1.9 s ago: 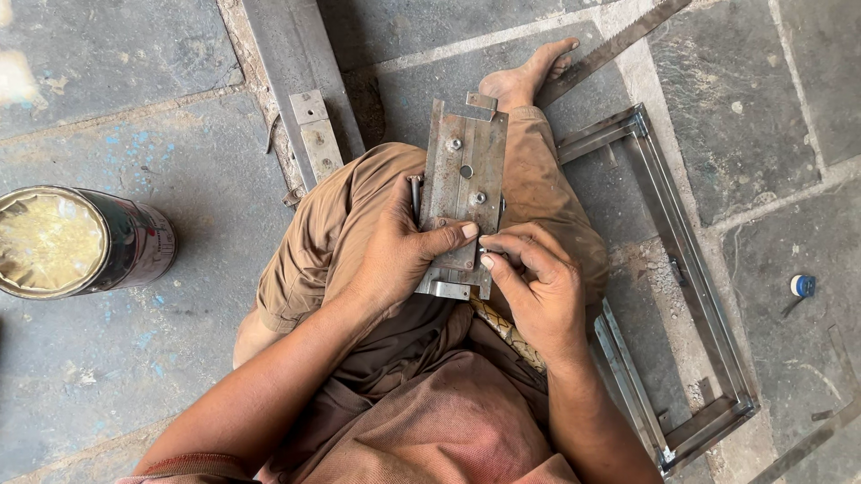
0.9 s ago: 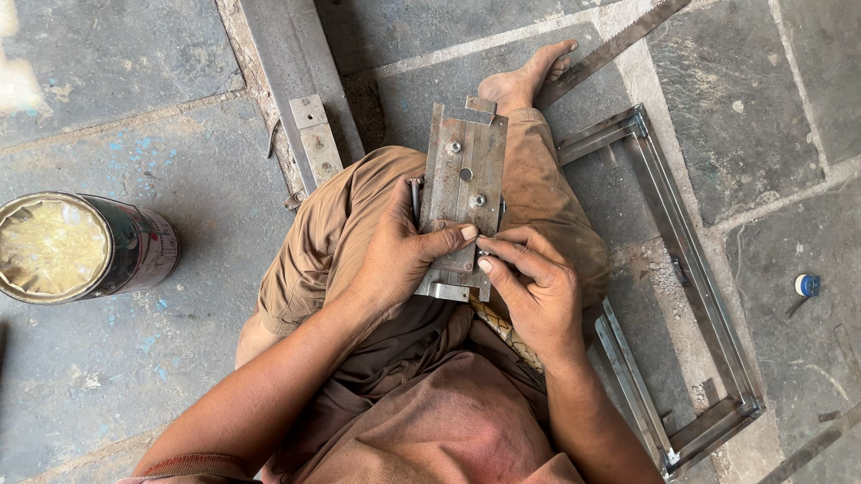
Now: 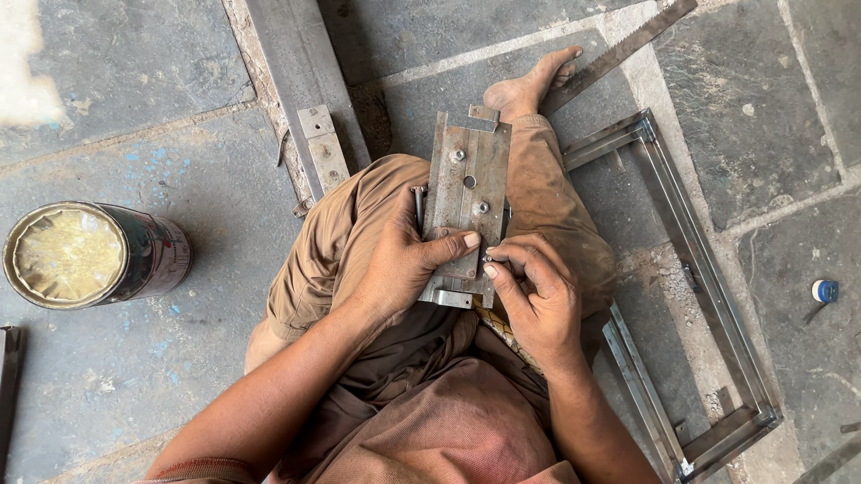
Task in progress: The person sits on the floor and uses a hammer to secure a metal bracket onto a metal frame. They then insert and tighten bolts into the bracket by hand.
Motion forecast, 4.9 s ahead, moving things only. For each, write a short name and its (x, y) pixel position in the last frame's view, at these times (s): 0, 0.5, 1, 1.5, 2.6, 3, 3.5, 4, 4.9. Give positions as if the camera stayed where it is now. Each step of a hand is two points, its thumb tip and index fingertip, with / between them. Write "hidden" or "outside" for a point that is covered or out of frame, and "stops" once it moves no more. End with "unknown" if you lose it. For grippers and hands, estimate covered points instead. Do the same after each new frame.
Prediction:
steel plate with brackets and bolts: (465, 207) (468, 208) (468, 208) (467, 207) (466, 205) (454, 197) (444, 189) (439, 184) (437, 183)
small silver bolt: (488, 258) (488, 260) (486, 260) (485, 259) (474, 236) (464, 231) (453, 226) hidden hidden
left hand: (472, 238)/(450, 188) (474, 240)/(452, 188) (473, 240)/(451, 190) (475, 241)/(453, 191) (474, 218)/(449, 170) (463, 215)/(441, 166) (453, 209)/(428, 160) (450, 204)/(421, 153) (446, 199)/(417, 154)
right hand: (487, 266)/(492, 255) (487, 266)/(490, 254) (484, 267)/(488, 254) (483, 269)/(487, 257) (472, 243)/(480, 241) (462, 238)/(473, 232) (452, 238)/(465, 224) (442, 243)/(453, 217) (451, 240)/(460, 221)

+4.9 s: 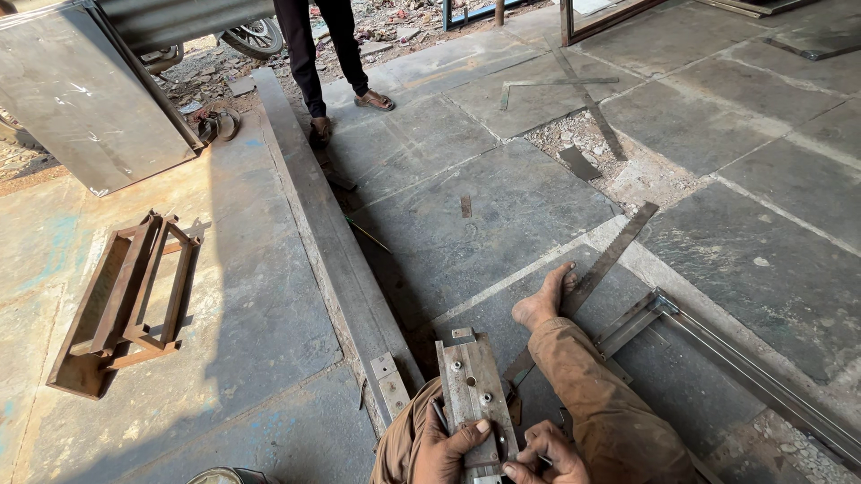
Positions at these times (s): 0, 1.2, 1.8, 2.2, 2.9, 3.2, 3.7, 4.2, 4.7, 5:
small silver bolt: hidden hidden (502, 455) (509, 464) (514, 453) (515, 453) (515, 454) (513, 448) (513, 448) (513, 438)
left hand: (483, 421)/(456, 389) (485, 424)/(458, 391) (481, 436)/(456, 399) (493, 442)/(467, 397) (500, 434)/(476, 391) (501, 435)/(476, 391) (498, 432)/(473, 389) (494, 427)/(466, 386) (494, 430)/(465, 385) (489, 415)/(462, 385)
right hand: (511, 464)/(515, 442) (507, 468)/(514, 449) (511, 472)/(505, 453) (515, 474)/(524, 466) (523, 465)/(524, 447) (522, 460)/(519, 444) (519, 458)/(520, 448) (520, 457)/(518, 439) (515, 455)/(515, 440) (528, 445)/(527, 437)

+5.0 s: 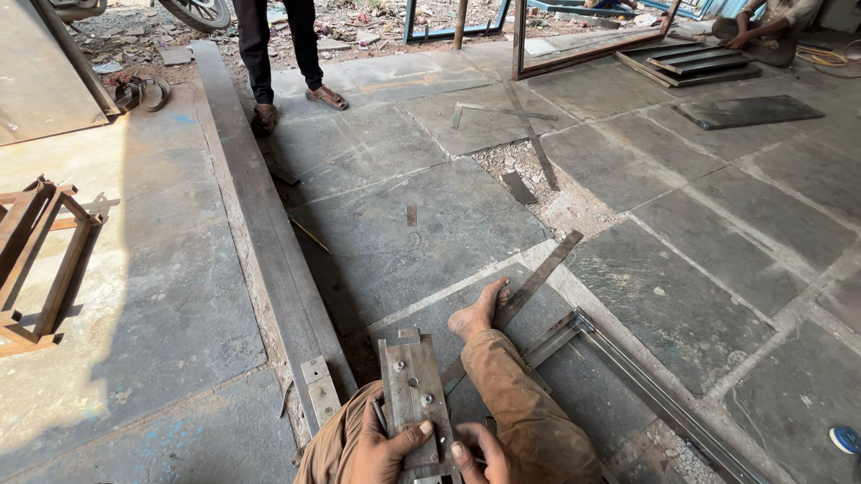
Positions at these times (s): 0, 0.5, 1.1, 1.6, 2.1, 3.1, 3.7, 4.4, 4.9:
steel plate with brackets and bolts: (416, 407) (428, 387) (404, 389) (404, 392) (407, 391) (407, 393) (389, 391) (396, 388) (404, 390)
small silver bolt: (444, 442) (443, 433) (442, 421) (446, 414) (448, 418) (450, 421) (434, 409) (442, 410) (443, 414)
left hand: (422, 420)/(398, 388) (424, 418)/(423, 420) (424, 425)/(417, 421) (424, 420)/(417, 426) (425, 422)/(422, 423) (430, 425)/(424, 423) (414, 409)/(412, 428) (424, 411)/(423, 409) (427, 414)/(426, 413)
right hand: (456, 450)/(455, 442) (497, 400)/(496, 394) (490, 384)/(482, 376) (479, 413)/(465, 420) (465, 427)/(454, 419) (465, 429)/(466, 411) (481, 435)/(471, 418) (459, 410)/(457, 395) (450, 421)/(448, 407)

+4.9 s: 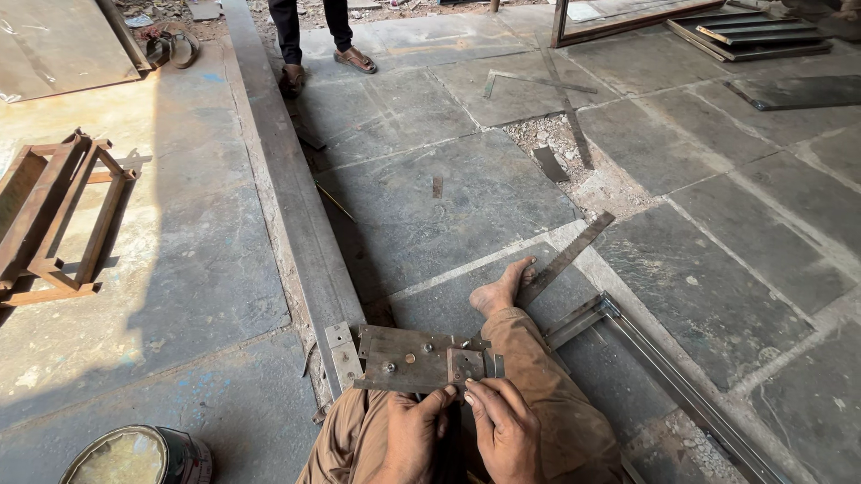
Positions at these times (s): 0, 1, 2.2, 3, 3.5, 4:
steel plate with brackets and bolts: (428, 362) (427, 358) (423, 363) (512, 414) (531, 387) (419, 371)
small silver bolt: (465, 389) (470, 389) (466, 388) (521, 462) (531, 407) (419, 402)
left hand: (449, 387)/(448, 386) (450, 388)/(450, 390) (445, 387)/(443, 392) (511, 441)/(513, 429) (536, 464)/(511, 404) (424, 431)/(408, 388)
right hand: (472, 396)/(471, 381) (464, 399)/(482, 392) (459, 411)/(473, 401) (523, 467)/(523, 454) (534, 421)/(534, 415) (421, 412)/(425, 406)

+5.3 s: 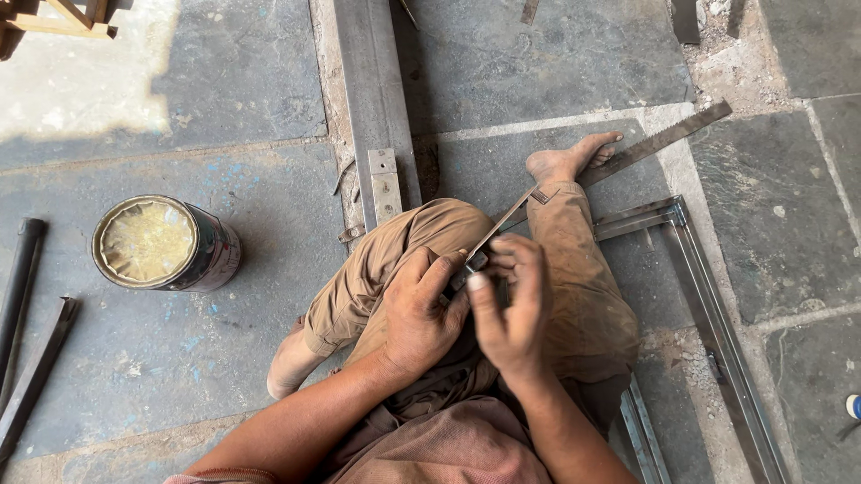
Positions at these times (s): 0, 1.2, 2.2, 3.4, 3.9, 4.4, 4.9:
steel plate with brackets and bolts: (491, 239) (493, 238) (493, 239) (489, 234) (490, 233) (489, 225) (500, 223)
right hand: (485, 266)/(497, 245) (495, 257)/(500, 246) (487, 259)/(497, 239) (469, 273)/(482, 259) (473, 267)/(482, 259) (470, 268)/(481, 252) (467, 273)/(483, 256)

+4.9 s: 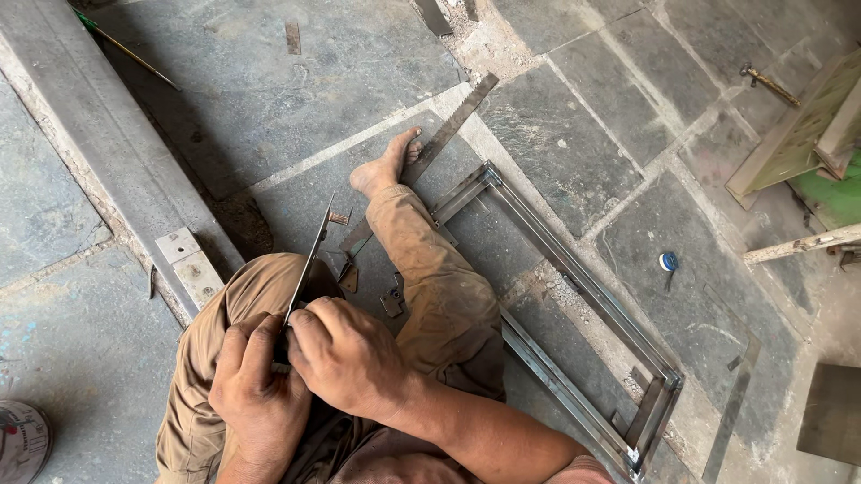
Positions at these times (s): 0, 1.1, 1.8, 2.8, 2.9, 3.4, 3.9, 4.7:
steel plate with brackets and bolts: (304, 273) (261, 288) (260, 299) (268, 353) (264, 361) (265, 362) (241, 353) (238, 344)
small silver bolt: hidden (272, 338) (272, 349) (292, 394) (286, 409) (288, 414) (280, 402) hidden
left hand: (289, 343)/(276, 313) (247, 340)/(241, 321) (249, 347)/(239, 316) (223, 382)/(252, 361) (248, 388)/(256, 367) (276, 395)/(258, 360) (266, 393)/(245, 349) (268, 376)/(225, 336)
right hand: (290, 339)/(298, 315) (318, 335)/(316, 325) (275, 353)/(274, 337) (296, 398)/(286, 385) (294, 409)/(282, 397) (298, 414)/(286, 400) (284, 401)/(279, 387) (286, 382)/(284, 364)

